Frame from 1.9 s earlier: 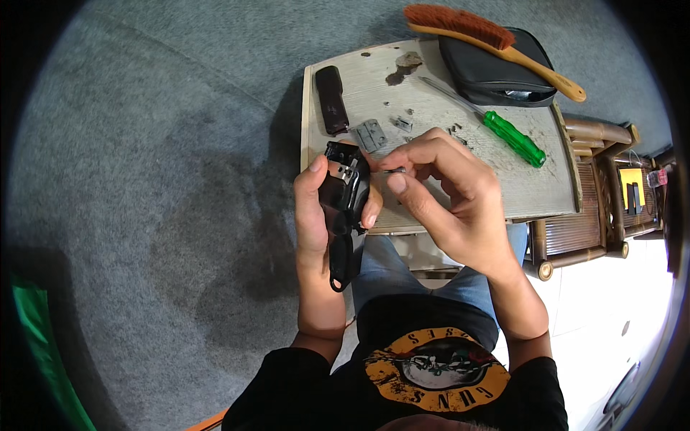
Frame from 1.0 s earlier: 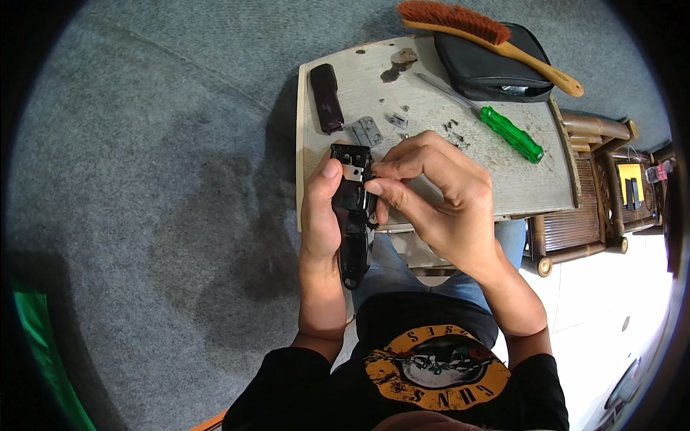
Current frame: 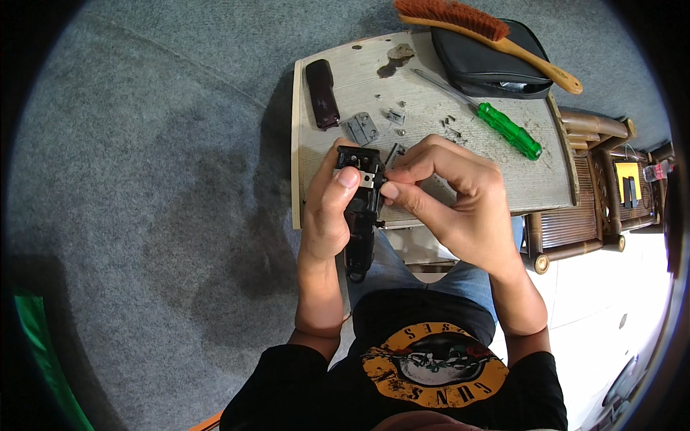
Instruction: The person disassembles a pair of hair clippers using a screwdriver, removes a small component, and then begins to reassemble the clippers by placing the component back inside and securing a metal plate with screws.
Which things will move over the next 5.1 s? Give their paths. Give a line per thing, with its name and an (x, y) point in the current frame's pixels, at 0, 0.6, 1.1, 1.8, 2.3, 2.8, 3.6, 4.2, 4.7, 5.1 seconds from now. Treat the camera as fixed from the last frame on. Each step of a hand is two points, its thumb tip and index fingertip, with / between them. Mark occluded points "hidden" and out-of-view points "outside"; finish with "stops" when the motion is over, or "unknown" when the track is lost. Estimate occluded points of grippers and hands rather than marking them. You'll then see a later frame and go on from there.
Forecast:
black hair clipper body: (361, 212) (361, 214) (368, 215) (356, 211) (354, 212) (346, 206) (347, 200) (355, 209) (358, 217) (361, 224)
small black clipper lever with screw: (384, 181) (386, 189) (396, 188) (435, 107) (425, 103) (430, 121) stops
left hand: (347, 165)/(370, 170) (357, 173)/(373, 175) (367, 178)/(378, 175) (337, 165)/(369, 168) (341, 170)/(370, 169) (310, 164)/(355, 165) (327, 156)/(353, 165) (352, 178)/(362, 173) (363, 183)/(371, 172) (369, 198)/(373, 182)
right hand: (393, 188)/(399, 180) (394, 194)/(397, 186) (397, 203)/(402, 186) (444, 114)/(450, 105) (440, 106)/(434, 95) (507, 137)/(498, 123) (492, 148)/(482, 138) (499, 143)/(490, 132) (400, 86)/(396, 84) (388, 90)/(391, 88)

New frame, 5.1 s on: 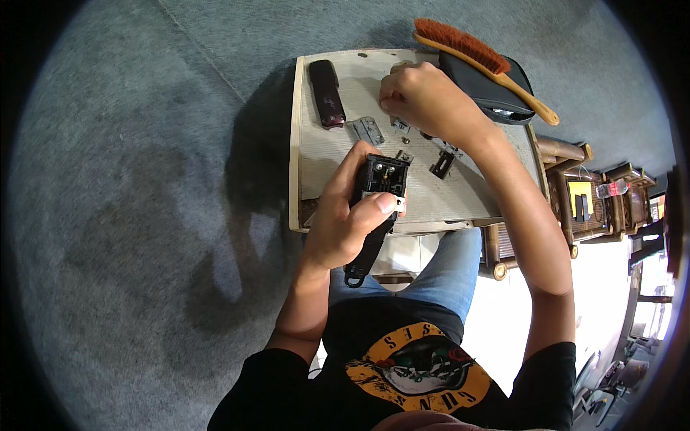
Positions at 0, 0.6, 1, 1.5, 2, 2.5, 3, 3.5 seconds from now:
black hair clipper body: (375, 223) (382, 212) stops
tiny metal nut: (381, 103) (422, 189) (415, 191) hidden hidden hidden hidden hidden
left hand: (391, 196)/(385, 183) (406, 208)/(392, 180) (409, 206)/(393, 181) (410, 204)/(393, 179) (407, 202)/(391, 175) (409, 200)/(393, 175) (416, 201)/(394, 179) (405, 205)/(393, 178)
right hand: (390, 100)/(391, 99) (434, 195)/(435, 182) (429, 199)/(427, 185) (433, 202)/(427, 182) (430, 203)/(421, 178) (425, 194)/(430, 178) (434, 207)/(427, 184) (446, 189)/(441, 174)

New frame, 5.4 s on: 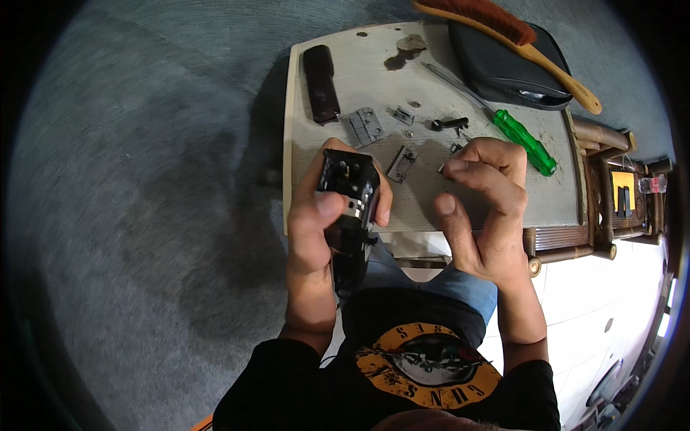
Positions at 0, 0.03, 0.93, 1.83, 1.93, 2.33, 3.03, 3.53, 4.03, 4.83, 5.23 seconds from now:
black hair clipper body: (349, 223) (346, 221) (322, 216) (336, 218) (336, 218) (337, 216) (336, 218) (335, 217) (333, 216) stops
small black clipper lever with screw: (450, 124) (450, 124) (450, 124) (450, 124) (444, 125) (424, 138) (493, 148) (493, 152) (501, 150) (517, 142) (504, 143)
left hand: (334, 193)/(364, 174) (322, 189)/(360, 172) (278, 149)/(339, 168) (298, 151)/(354, 165) (300, 152)/(356, 163) (300, 150)/(355, 160) (290, 152)/(343, 173) (288, 157)/(341, 169) (288, 155)/(338, 169) (290, 162)/(340, 177) (283, 168)/(337, 174)
right hand: (438, 199)/(430, 170) (439, 198)/(432, 168) (436, 188)/(443, 151) (467, 131)/(463, 116) (459, 128)/(456, 116) (441, 138)/(444, 129) (504, 149)/(505, 139) (501, 162)/(511, 160) (503, 165)/(503, 132) (524, 150)/(510, 130) (512, 150)/(502, 129)

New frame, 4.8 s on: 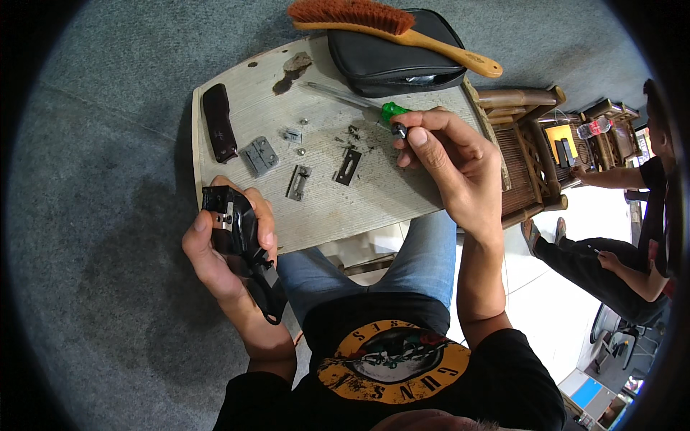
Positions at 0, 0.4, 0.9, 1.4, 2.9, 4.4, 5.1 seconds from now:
black hair clipper body: (243, 250) (239, 252) (245, 248) (252, 247) (269, 243) stops
small black clipper lever with screw: (401, 131) (388, 136) (291, 188) (259, 212) (277, 215) stops
left hand: (192, 209)/(241, 210) (189, 215)/(239, 208) (198, 197)/(257, 194) (210, 204)/(249, 195) (243, 203)/(261, 200) (237, 201)/(260, 200) (238, 200)/(262, 198)
right hand: (413, 136)/(397, 120) (401, 139)/(389, 122) (304, 195)/(297, 174) (278, 212)/(272, 198) (282, 208)/(294, 201) (286, 200)/(288, 195) (290, 203)/(293, 196)

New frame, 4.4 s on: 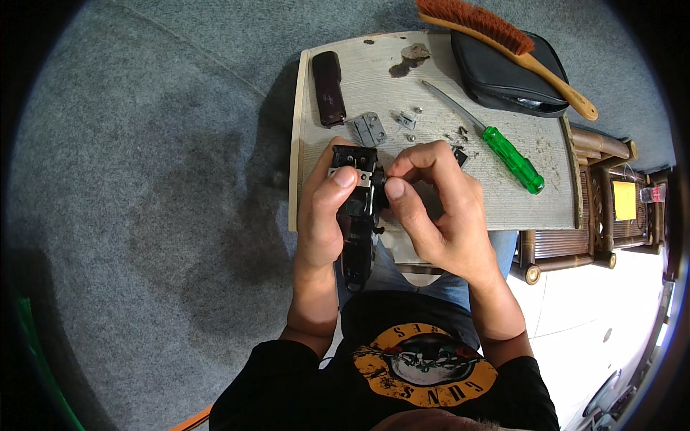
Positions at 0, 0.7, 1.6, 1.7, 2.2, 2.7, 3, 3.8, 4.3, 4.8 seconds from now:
left hand: (345, 166)/(363, 172) (346, 165)/(365, 171) (355, 168)/(367, 170) (354, 169)/(365, 172) (350, 164)/(367, 165) (349, 166)/(367, 168) (348, 165)/(368, 165) (353, 166)/(367, 167) (351, 167)/(369, 170) (361, 170)/(370, 173)

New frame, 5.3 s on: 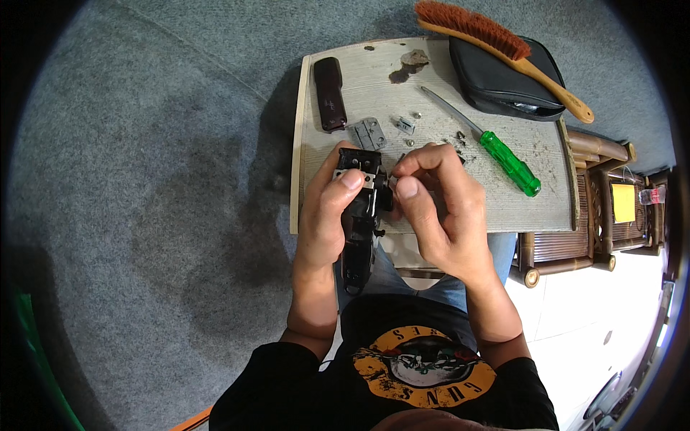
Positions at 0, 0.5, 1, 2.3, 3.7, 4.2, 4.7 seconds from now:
green-handled screwdriver: (487, 139) (487, 139) (487, 139) (498, 195) (508, 189) stops
left hand: (352, 169)/(365, 176) (356, 172)/(364, 177) (344, 167)/(367, 167) (347, 168)/(374, 169) (356, 169)/(382, 162) (362, 170)/(384, 166) (362, 173)/(386, 168)
right hand: (393, 188)/(402, 179) (390, 189)/(399, 180) (491, 174)/(505, 167) (518, 218)/(513, 189) (547, 203)/(539, 186) (543, 205)/(538, 189) unknown

